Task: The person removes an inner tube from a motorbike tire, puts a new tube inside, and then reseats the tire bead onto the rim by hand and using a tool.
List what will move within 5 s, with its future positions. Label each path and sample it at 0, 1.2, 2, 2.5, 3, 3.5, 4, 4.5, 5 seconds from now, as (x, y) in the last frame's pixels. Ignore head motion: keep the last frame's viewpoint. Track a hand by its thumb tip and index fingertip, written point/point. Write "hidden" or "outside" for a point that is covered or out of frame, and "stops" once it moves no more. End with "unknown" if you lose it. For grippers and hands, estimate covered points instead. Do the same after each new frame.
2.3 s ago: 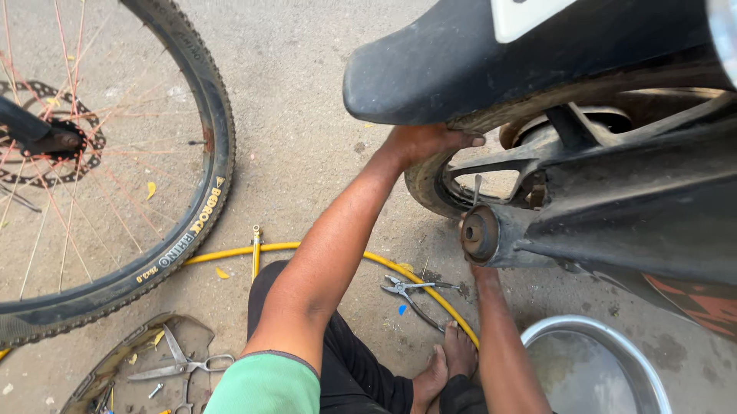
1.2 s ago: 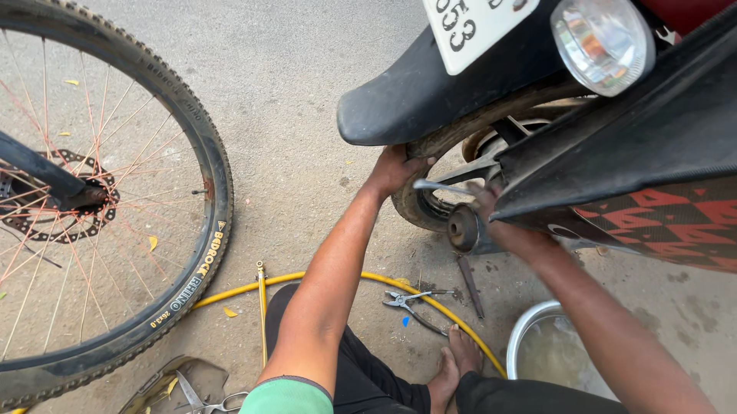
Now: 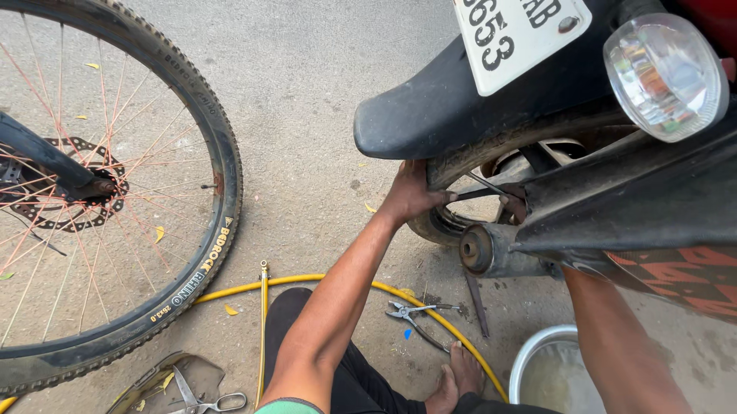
metal tire lever: (493, 186) (428, 189) (414, 168) (437, 156) (441, 167) (432, 172) (446, 291) (451, 256) (456, 219)
motorbike rear wheel with tire: (524, 178) (532, 171) (547, 158) (533, 152) (536, 152) (536, 152) (531, 155) (518, 157) (504, 153)
left hand: (454, 199)/(429, 142) (428, 183)/(423, 147) (409, 152)/(414, 151) (426, 167)/(421, 144) (428, 172)/(422, 139) (427, 175)/(423, 138) (432, 173)/(419, 127) (431, 179)/(419, 132) (428, 179)/(416, 138)
right hand: (510, 193)/(512, 180) (419, 184)/(412, 190) (420, 148)/(409, 150) (416, 159)/(411, 162) (417, 182)/(412, 182) (411, 187)/(399, 195) (457, 306)/(462, 308) (594, 338)/(599, 343) (462, 228)/(465, 223)

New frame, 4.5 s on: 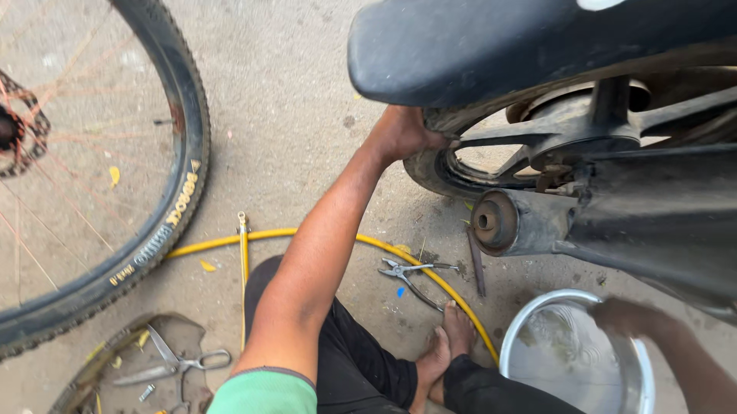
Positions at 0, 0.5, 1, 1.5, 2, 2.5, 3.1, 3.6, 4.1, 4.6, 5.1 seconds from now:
metal tire lever: (455, 226) (468, 187) (467, 173) (420, 191) (410, 187) (406, 179) (458, 180) (459, 175) (427, 191) (411, 179) (419, 166)
motorbike rear wheel with tire: (576, 132) (558, 125) (557, 127) (580, 142) (574, 123) (565, 120) (560, 123) (559, 126) (555, 128) (593, 122) (590, 124)
left hand: (455, 148)/(447, 82) (450, 147)/(440, 89) (452, 147)/(446, 96) (459, 154)/(459, 105) (426, 158)/(398, 122) (473, 130)/(476, 98) (475, 128)/(473, 100) (476, 131)/(476, 109) (467, 133)/(470, 95) (461, 127)/(439, 79) (469, 109)/(455, 65)
right hand: (593, 322)/(597, 325) (474, 199)/(477, 192) (466, 178)/(479, 180) (388, 191)/(381, 200) (385, 206)/(385, 209) (385, 189)/(386, 185) (466, 192)/(463, 187) (465, 180)/(468, 182) (417, 201)/(416, 210) (387, 189)/(389, 190) (391, 188)/(395, 193)

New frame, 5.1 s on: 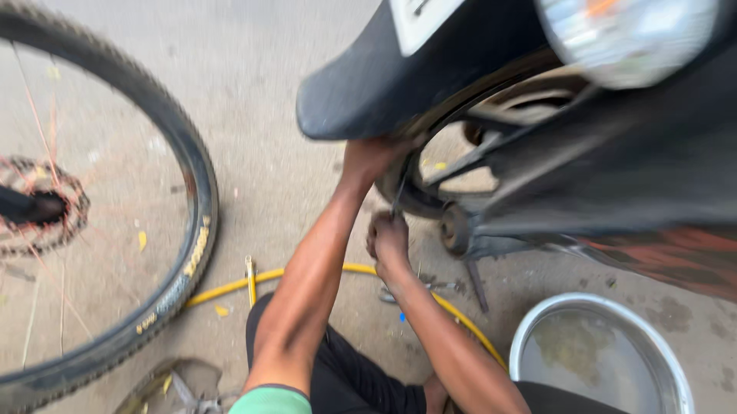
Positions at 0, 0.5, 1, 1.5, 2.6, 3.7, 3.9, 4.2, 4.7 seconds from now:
metal tire lever: (398, 198) (403, 204) (441, 205) (448, 201) (411, 204) (450, 201) (441, 200) (451, 209) (453, 212)
motorbike rear wheel with tire: (524, 140) (524, 146) (520, 145) (517, 144) (535, 132) (506, 145) (506, 142) (509, 139) (506, 146)
left hand: (422, 142)/(407, 110) (466, 137)/(455, 108) (458, 140)/(447, 119) (458, 142)/(445, 116) (458, 129)/(443, 98) (429, 145)/(402, 124) (429, 148)/(400, 125) (431, 148)/(400, 122) (435, 154)/(403, 125)
right hand: (376, 220)/(381, 224) (368, 231)/(362, 231) (451, 218)/(455, 213) (449, 208)/(454, 204) (408, 237)/(408, 228) (441, 211)/(436, 199) (446, 212)/(439, 204) (465, 219)/(467, 211) (448, 214)/(453, 211)

